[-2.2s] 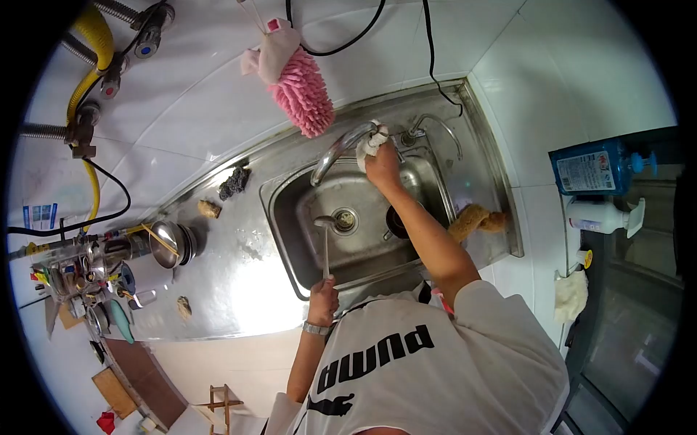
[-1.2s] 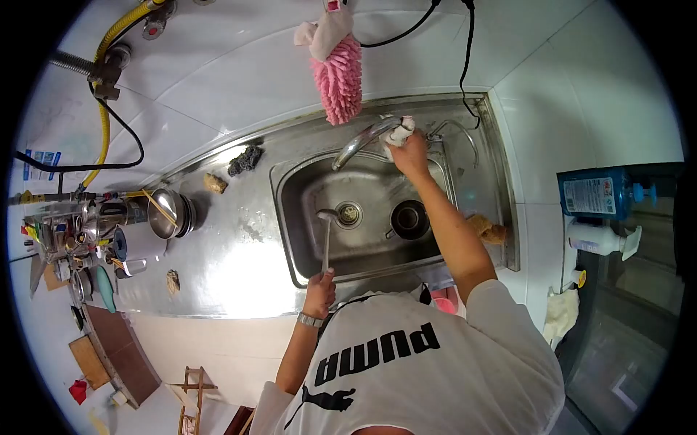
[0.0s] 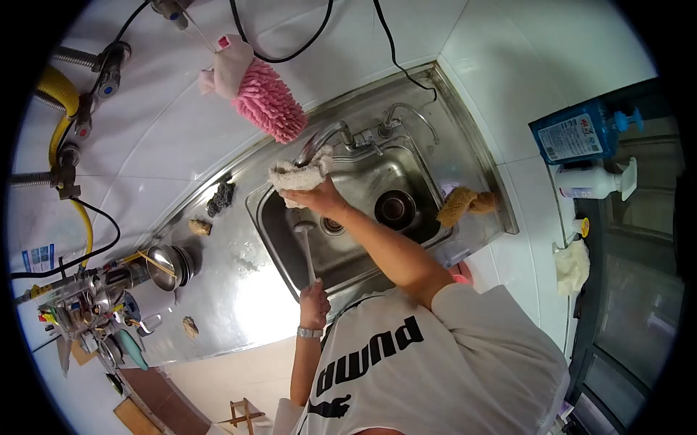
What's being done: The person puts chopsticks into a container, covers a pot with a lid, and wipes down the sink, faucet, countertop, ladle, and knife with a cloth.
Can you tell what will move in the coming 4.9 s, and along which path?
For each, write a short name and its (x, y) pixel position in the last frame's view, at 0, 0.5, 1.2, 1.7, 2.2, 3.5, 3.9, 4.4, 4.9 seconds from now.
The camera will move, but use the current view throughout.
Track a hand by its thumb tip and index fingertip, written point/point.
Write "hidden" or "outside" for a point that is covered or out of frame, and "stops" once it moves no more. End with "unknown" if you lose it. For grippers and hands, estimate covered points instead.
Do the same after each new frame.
white cleaning cloth: (297, 176) (379, 142) (355, 156) (312, 149) (263, 178) (416, 140) (393, 131) (429, 116) (371, 108)
steel ladle: (308, 251) (312, 252) (302, 255) (290, 274) (278, 280) (305, 256) (324, 245) (316, 242) (317, 243)
left hand: (319, 280)/(317, 292) (322, 280)/(318, 292) (312, 280)/(313, 290) (302, 299)/(304, 309) (293, 307)/(293, 317) (316, 286)/(315, 289) (332, 275)/(333, 283) (325, 273)/(323, 279) (326, 272)/(325, 279)
right hand: (283, 194)/(280, 177) (376, 157)/(386, 145) (367, 170)/(362, 155) (315, 165)/(319, 147) (277, 186)/(267, 177) (415, 144)/(416, 145) (390, 141)/(392, 138) (435, 135)/(434, 124) (385, 110)/(378, 110)

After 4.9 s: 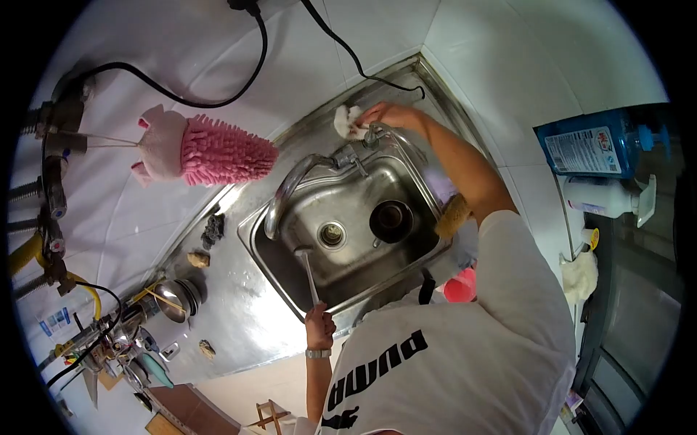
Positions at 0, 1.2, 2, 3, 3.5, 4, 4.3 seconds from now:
white cleaning cloth: (350, 122) (340, 136) (383, 133) (385, 138) (368, 159) (364, 157) (371, 157)
right hand: (366, 122)/(359, 122) (359, 130)/(349, 127) (381, 162)/(382, 138) (375, 162)/(379, 136) (372, 178)/(365, 151) (368, 171)/(357, 147) (375, 173)/(371, 151)

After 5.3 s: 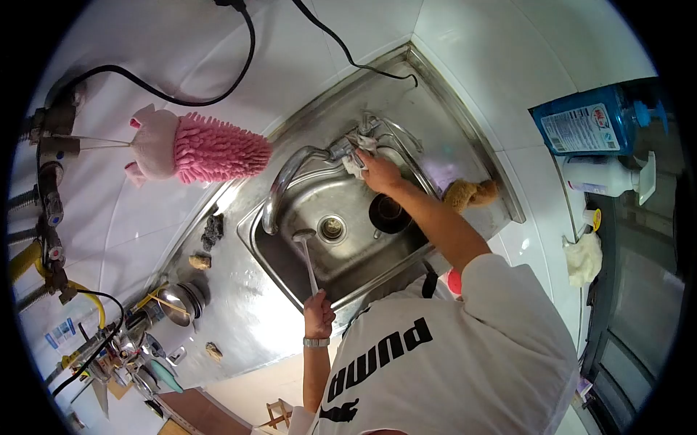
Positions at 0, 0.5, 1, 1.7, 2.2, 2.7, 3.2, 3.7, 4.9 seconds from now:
white cleaning cloth: (357, 156) (355, 158) (360, 153) (309, 176) (297, 176) (391, 180) (387, 155) (421, 192) (392, 115)
steel ladle: (309, 261) (304, 264) (305, 258) (286, 276) (292, 280) (300, 266) (308, 264) (301, 278) (313, 270)
left hand: (322, 291)/(318, 302) (318, 293)/(316, 303) (319, 288)/(316, 300) (305, 302)/(302, 313) (308, 304)/(305, 315) (315, 295)/(312, 306) (322, 293)/(320, 305) (317, 304)/(313, 315) (330, 297)/(328, 306)
right hand: (363, 173)/(358, 154) (370, 170)/(351, 154) (373, 172)/(365, 145) (311, 186)/(316, 159) (307, 187)/(302, 176) (403, 181)/(400, 153) (401, 142)/(399, 127) (437, 184)/(438, 165) (379, 112)/(370, 105)

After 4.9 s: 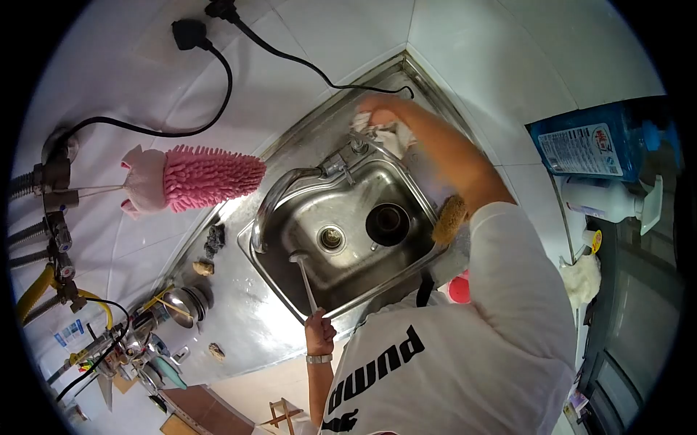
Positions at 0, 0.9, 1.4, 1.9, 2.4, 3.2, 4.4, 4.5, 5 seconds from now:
white cleaning cloth: (387, 129) (404, 126) (421, 113) (407, 99) (416, 110) (444, 154) (393, 86) (378, 91) (362, 104)
steel ladle: (306, 283) (315, 272) (314, 266) (311, 267) (311, 267) (316, 264) (309, 271) stops
left hand: (322, 309)/(320, 318) (326, 301)/(324, 310) (325, 296)/(321, 306) (324, 297)/(321, 306) stops
right hand: (373, 126)/(365, 119) (416, 136)/(407, 113) (428, 126)/(429, 103) (400, 71)/(398, 66) (423, 125)/(429, 112) (455, 173)/(460, 156) (389, 109)/(392, 89) (375, 116)/(369, 97) (368, 116)/(358, 107)

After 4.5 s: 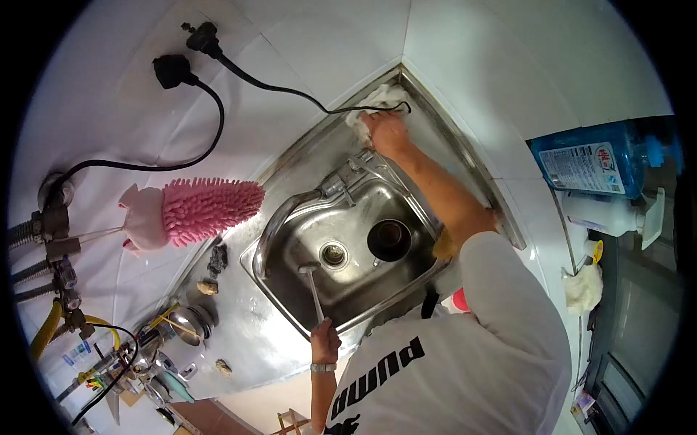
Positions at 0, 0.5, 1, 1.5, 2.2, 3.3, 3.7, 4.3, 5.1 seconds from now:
white cleaning cloth: (375, 108) (358, 121) (312, 155) (321, 148) (320, 149) (391, 211) (309, 246) (278, 194) (244, 232)
steel ladle: (314, 293) (311, 295) (315, 285) (317, 289) (319, 287) (304, 327) (283, 349) (271, 360) (261, 347)
left hand: (328, 319)/(325, 330) (326, 320)/(323, 331) (328, 315)/(325, 325) (329, 315)/(326, 326) (331, 316)/(329, 327) (320, 351)/(321, 359) (297, 371)/(298, 377) (290, 380)/(291, 386) (280, 369)/(281, 377)
right hand: (373, 134)/(366, 114) (365, 134)/(355, 125) (331, 160)/(308, 159) (342, 149)/(319, 146) (341, 151)/(317, 150) (404, 213)/(402, 203) (323, 253)/(322, 238) (276, 193)/(286, 172) (249, 241)/(238, 230)

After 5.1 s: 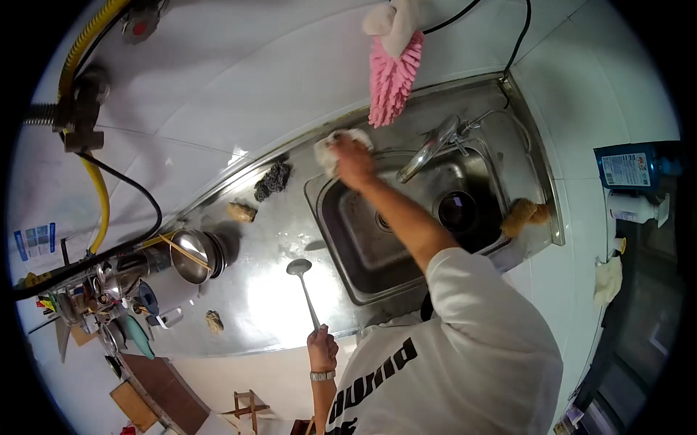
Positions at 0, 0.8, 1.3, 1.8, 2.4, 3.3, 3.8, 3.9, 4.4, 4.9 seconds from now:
white cleaning cloth: (339, 149) (301, 256) (303, 254) (312, 208) (379, 159) (369, 168) (409, 160) (381, 161) (330, 233) (379, 288)
steel ladle: (306, 294) (302, 315) (292, 331) (297, 328) (291, 323) (295, 300) (296, 300) (294, 300) (293, 305) (310, 309)
left hand: (325, 326)/(325, 335) (321, 341)/(321, 350) (313, 353)/(315, 362) (317, 353)/(317, 362) (310, 349)/(311, 357) (312, 332)/(313, 340) (313, 329)/(314, 338) (313, 329)/(313, 338) (313, 335)/(314, 341) (326, 339)/(327, 347)
right hand: (338, 162)/(332, 144) (307, 278)/(293, 272) (310, 282)/(293, 272) (314, 224)/(302, 207) (391, 176)/(379, 157) (386, 179)/(377, 169) (411, 175)/(417, 160) (384, 174)/(385, 160) (339, 236)/(327, 230) (382, 296)/(378, 293)

